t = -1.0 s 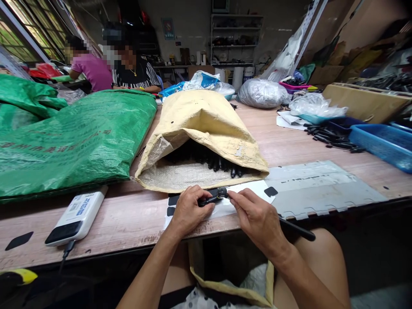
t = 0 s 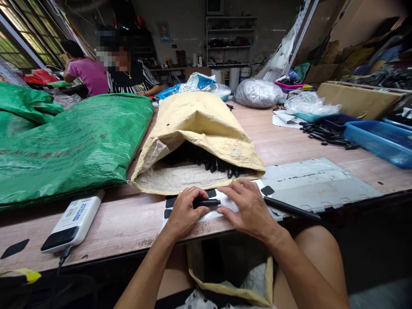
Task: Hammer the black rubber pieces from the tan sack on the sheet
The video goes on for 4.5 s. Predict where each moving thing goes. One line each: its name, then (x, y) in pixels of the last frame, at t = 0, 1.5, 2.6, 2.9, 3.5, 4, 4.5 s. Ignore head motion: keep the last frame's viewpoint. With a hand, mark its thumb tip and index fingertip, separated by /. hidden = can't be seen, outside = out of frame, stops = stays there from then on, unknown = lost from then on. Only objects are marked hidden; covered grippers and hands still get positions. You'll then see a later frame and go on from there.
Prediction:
small hammer with black handle: (274, 203) (271, 203) (271, 203) (271, 204) (255, 215) (261, 215) (272, 205)
black rubber piece: hidden hidden (211, 189) (212, 195) (210, 201) stops
left hand: (206, 206)/(207, 201) (231, 273)/(236, 267) (206, 196)/(205, 196) (209, 200)/(208, 197) (211, 205)/(211, 201) stops
right hand: (221, 208)/(220, 191) (246, 192)/(250, 193) (245, 193)/(249, 192) (246, 193)/(249, 193) (231, 202)/(223, 190) (235, 201)/(225, 188) (247, 190)/(244, 185)

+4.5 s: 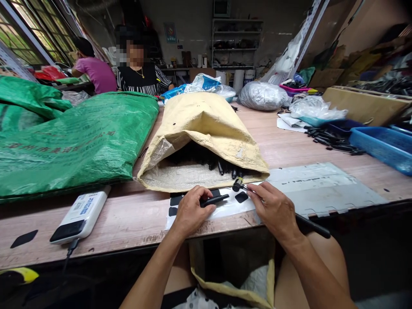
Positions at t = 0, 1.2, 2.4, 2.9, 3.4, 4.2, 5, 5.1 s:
small hammer with black handle: (277, 207) (277, 206) (275, 205) (277, 206) (260, 218) (268, 220) (279, 209) (279, 208)
left hand: (212, 205)/(212, 199) (229, 267)/(232, 251) (221, 170)/(219, 168) (215, 203)/(218, 198) (217, 203)/(217, 198) (216, 204)/(217, 198) (213, 205)/(218, 198) (217, 205)/(218, 197)
right hand: (251, 191)/(248, 186) (252, 193)/(249, 189) (251, 193)/(249, 189) (251, 193)/(250, 190) (239, 201)/(230, 192) (244, 201)/(233, 190) (253, 195)/(250, 190) (253, 196)/(250, 190)

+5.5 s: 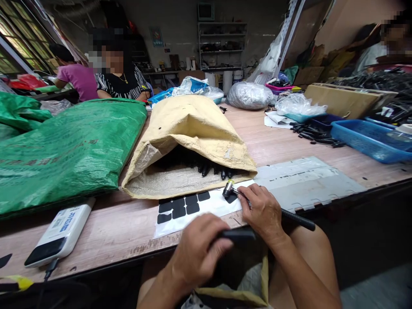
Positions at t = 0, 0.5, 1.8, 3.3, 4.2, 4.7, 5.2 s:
black rubber piece: hidden hidden (206, 193) (205, 196) (205, 197) (242, 291) hidden

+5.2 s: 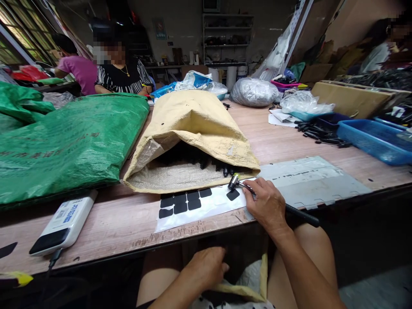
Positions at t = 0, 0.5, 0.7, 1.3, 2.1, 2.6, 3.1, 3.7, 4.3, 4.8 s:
small hammer with black handle: (271, 201) (271, 200) (271, 200) (271, 201) (243, 214) (255, 211) (266, 201) (270, 199) (270, 199) (274, 201)
black rubber piece: hidden hidden (203, 165) (207, 197) (200, 198) (207, 196) (205, 197) (211, 203) hidden hidden
left hand: (226, 271)/(230, 260) (207, 163)/(200, 164) (205, 169)/(201, 169) (206, 201)/(206, 196) (206, 201)/(206, 199) (204, 202)/(204, 197) (201, 202)/(203, 195) (211, 209)/(209, 207) (217, 265)/(222, 254) (226, 169)/(223, 173)
right hand: (247, 188)/(245, 183) (246, 188)/(245, 184) (246, 188)/(245, 184) (247, 188)/(245, 184) (224, 203)/(211, 193) (232, 196)/(225, 184) (242, 189)/(239, 186) (245, 188)/(243, 184) (245, 188)/(244, 185) (249, 188)/(248, 187)

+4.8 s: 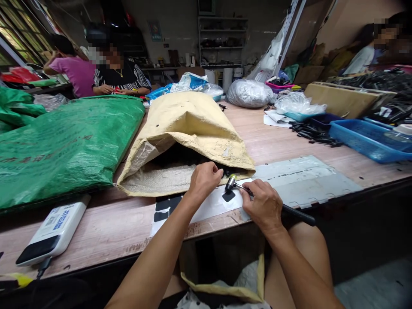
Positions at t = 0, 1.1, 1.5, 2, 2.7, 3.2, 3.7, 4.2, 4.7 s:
small hammer with black handle: (268, 202) (266, 203) (240, 214) (241, 214) (264, 207) stops
left hand: (221, 170)/(219, 174) (199, 206)/(200, 200) (199, 205)/(199, 200) (199, 205)/(200, 200) (199, 205)/(201, 200) (200, 204)/(202, 201) (200, 203)/(203, 203) (216, 271)/(218, 268) (224, 198)/(226, 200)
right hand: (244, 189)/(244, 188) (243, 186)/(241, 183) (217, 199)/(210, 193) (217, 199)/(210, 190) (237, 190)/(234, 185) (239, 191)/(237, 187) stops

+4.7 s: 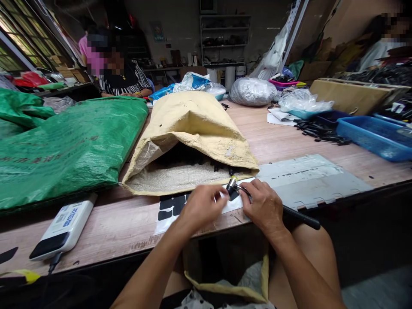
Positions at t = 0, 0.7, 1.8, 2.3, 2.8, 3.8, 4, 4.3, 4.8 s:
small hammer with black handle: (270, 204) (270, 204) (248, 217) (252, 217) (262, 208) stops
black rubber piece: hidden (211, 174) (204, 201) (204, 201) (204, 201) (205, 198) (206, 198) (229, 229) hidden
left hand: (227, 198)/(229, 199) (210, 179)/(211, 178) (203, 206)/(208, 200) (202, 206)/(208, 200) (203, 206)/(208, 200) (202, 195)/(201, 209) (202, 194)/(199, 208) (223, 230)/(224, 236) (218, 266)/(222, 253)
right hand: (243, 190)/(241, 187) (243, 191)/(242, 189) (222, 203)/(213, 193) (226, 202)/(218, 190) (236, 190)/(232, 185) (236, 194)/(233, 189) stops

